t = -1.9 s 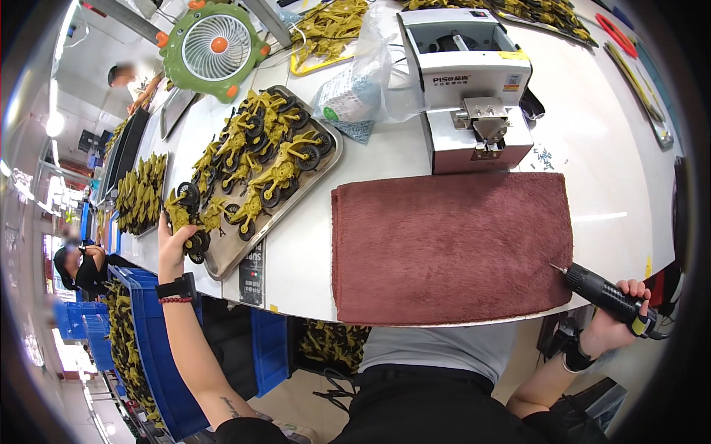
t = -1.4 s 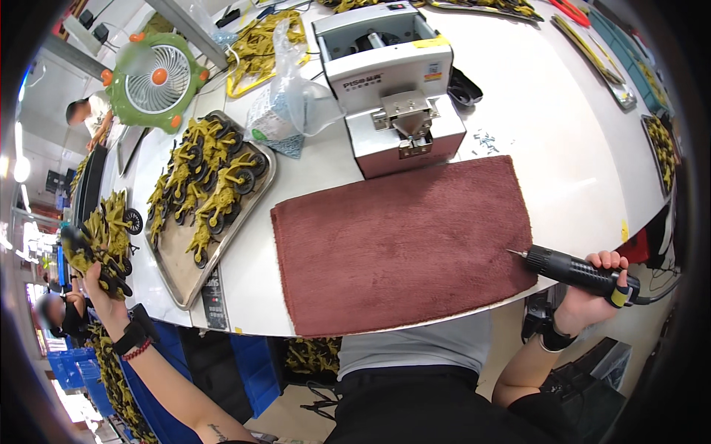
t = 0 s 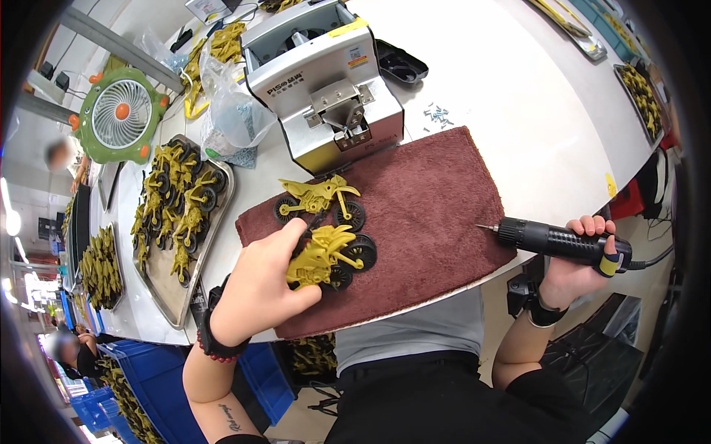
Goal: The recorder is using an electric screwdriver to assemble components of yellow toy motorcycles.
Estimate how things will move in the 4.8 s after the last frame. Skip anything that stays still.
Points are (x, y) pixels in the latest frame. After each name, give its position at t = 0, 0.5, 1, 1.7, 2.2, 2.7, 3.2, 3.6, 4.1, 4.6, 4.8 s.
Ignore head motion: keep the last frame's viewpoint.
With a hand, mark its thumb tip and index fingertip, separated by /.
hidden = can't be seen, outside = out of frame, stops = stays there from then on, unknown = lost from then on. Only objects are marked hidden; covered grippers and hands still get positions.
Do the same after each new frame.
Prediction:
black electric screwdriver: (559, 243) (556, 244) (591, 267) (586, 252) (560, 88) (331, 42) (248, 196) (236, 202) (415, 44) (379, 55) (334, 117)
yellow toy motorcycle: (319, 198) (319, 198) (319, 198) (319, 198) (330, 206) (333, 207) (333, 209) (333, 209) (341, 204) stops
yellow toy motorcycle: hidden (329, 264) (339, 266) (350, 268) (343, 270) stops
yellow toy motorcycle: (322, 255) (448, 155) (425, 171) stops
yellow toy motorcycle: (331, 275) (453, 181) (440, 250) stops
left hand: (315, 286)/(305, 230) (430, 183)/(429, 132) (411, 276)/(403, 221) (333, 290)/(343, 281) (321, 228)/(308, 203) (328, 228)/(316, 200) stops
right hand: (610, 243)/(609, 226) (608, 247)/(608, 231) (637, 282)/(640, 261) (644, 259)/(647, 234) unknown

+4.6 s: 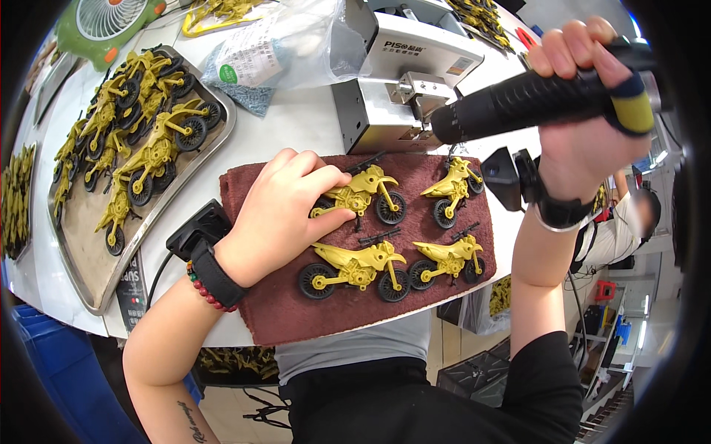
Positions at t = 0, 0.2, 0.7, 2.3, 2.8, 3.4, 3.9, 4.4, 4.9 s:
black electric screwdriver: (539, 98) (516, 121) (494, 117) (519, 177) (572, 145) (545, 128) (439, 129) (462, 150) (526, 59)
yellow toy motorcycle: (358, 193) (356, 192) (357, 195) (358, 194) (359, 193) (348, 188) (327, 192) (328, 193) (337, 190)
left hand: (343, 214)/(341, 184) (338, 214)/(336, 185) (341, 214)/(344, 185) (345, 216)/(347, 182) (338, 215)/(346, 182) (410, 276)/(409, 197) (408, 274)/(398, 244) (405, 279)/(406, 205) (407, 274)/(404, 196)
right hand: (609, 70)/(598, 41) (577, 101)/(558, 54) (506, 110)/(494, 56) (541, 191)/(548, 133) unknown

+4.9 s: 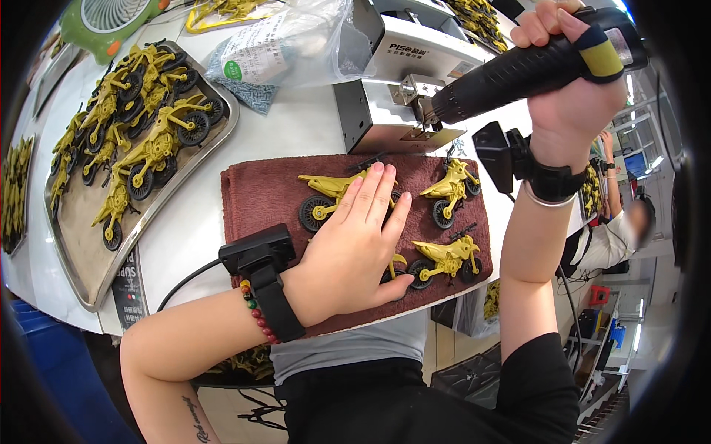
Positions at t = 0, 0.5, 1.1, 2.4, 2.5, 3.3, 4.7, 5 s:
black electric screwdriver: (533, 67) (460, 91) (432, 59) (490, 301) (489, 303) hidden (519, 261) (502, 256)
yellow toy motorcycle: (394, 264) (394, 264) (394, 264) (370, 261) stops
left hand: (409, 275)/(408, 197) (410, 276)/(396, 215) (407, 282)/(397, 200) (352, 286)/(355, 253) (353, 287)/(357, 255) stops
right hand: (589, 35)/(579, 14) (497, 7)/outside (469, 49)/outside (515, 382)/(570, 324) (511, 385)/(565, 328) unknown

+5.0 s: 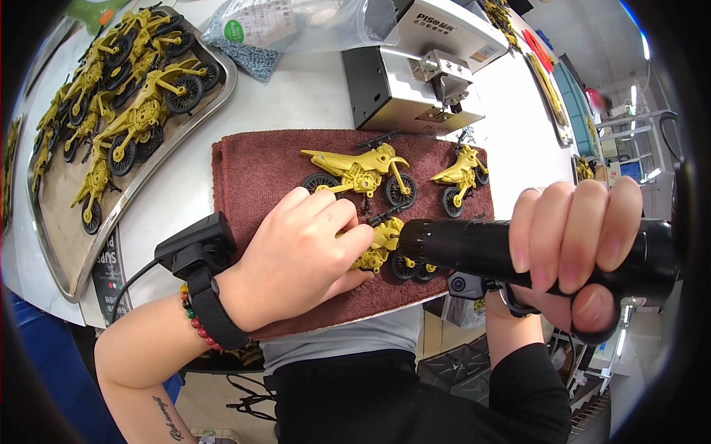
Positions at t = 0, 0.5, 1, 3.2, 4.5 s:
black electric screwdriver: (533, 253) (576, 213) (575, 114) (564, 74) (466, 330)
yellow toy motorcycle: (375, 248) (374, 247) (375, 248) (342, 240) (362, 237)
left hand: (353, 278)/(362, 241) (354, 277)/(372, 237) (355, 276)/(373, 237) (369, 306)/(412, 242) (401, 285)/(425, 234)

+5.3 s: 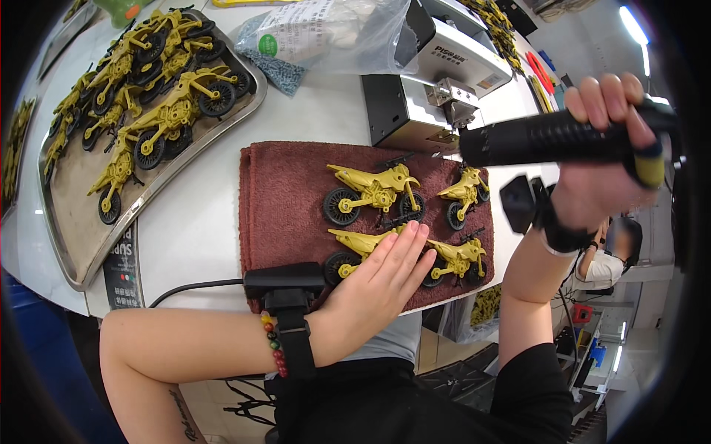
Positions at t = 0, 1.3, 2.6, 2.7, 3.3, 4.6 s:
black electric screwdriver: (561, 137) (582, 161) (564, 287) (562, 289) (553, 290) (587, 167)
yellow toy motorcycle: (369, 246) (365, 247) (384, 232) stops
left hand: (396, 293)/(425, 249) (381, 300)/(422, 248) (430, 275)/(437, 250) (430, 275)/(438, 250) (429, 277)/(437, 253) (437, 275)/(441, 252)

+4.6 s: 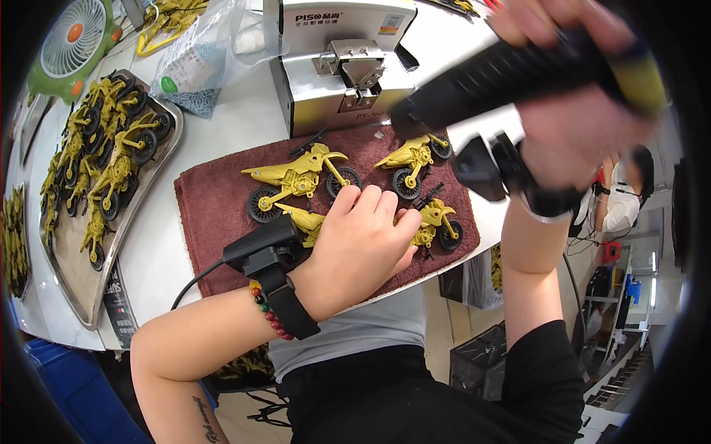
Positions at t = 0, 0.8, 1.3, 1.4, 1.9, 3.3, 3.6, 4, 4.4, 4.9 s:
black electric screwdriver: (517, 69) (540, 208) (506, 24) (427, 20) (565, 205) hidden (414, 32) (526, 224) (519, 258) (502, 275)
yellow toy motorcycle: (425, 225) (418, 225) (421, 224) (421, 223) (419, 224) (412, 224) (403, 224) (403, 224) (408, 226) (409, 224)
left hand: (405, 253)/(399, 228) (396, 251)/(396, 223) (402, 253)/(404, 220) (402, 252)/(403, 220) (397, 250)/(398, 220) (417, 261)/(430, 236) (425, 278)/(449, 232) (425, 273)/(441, 236) (428, 271)/(449, 232) (433, 268)/(451, 228)

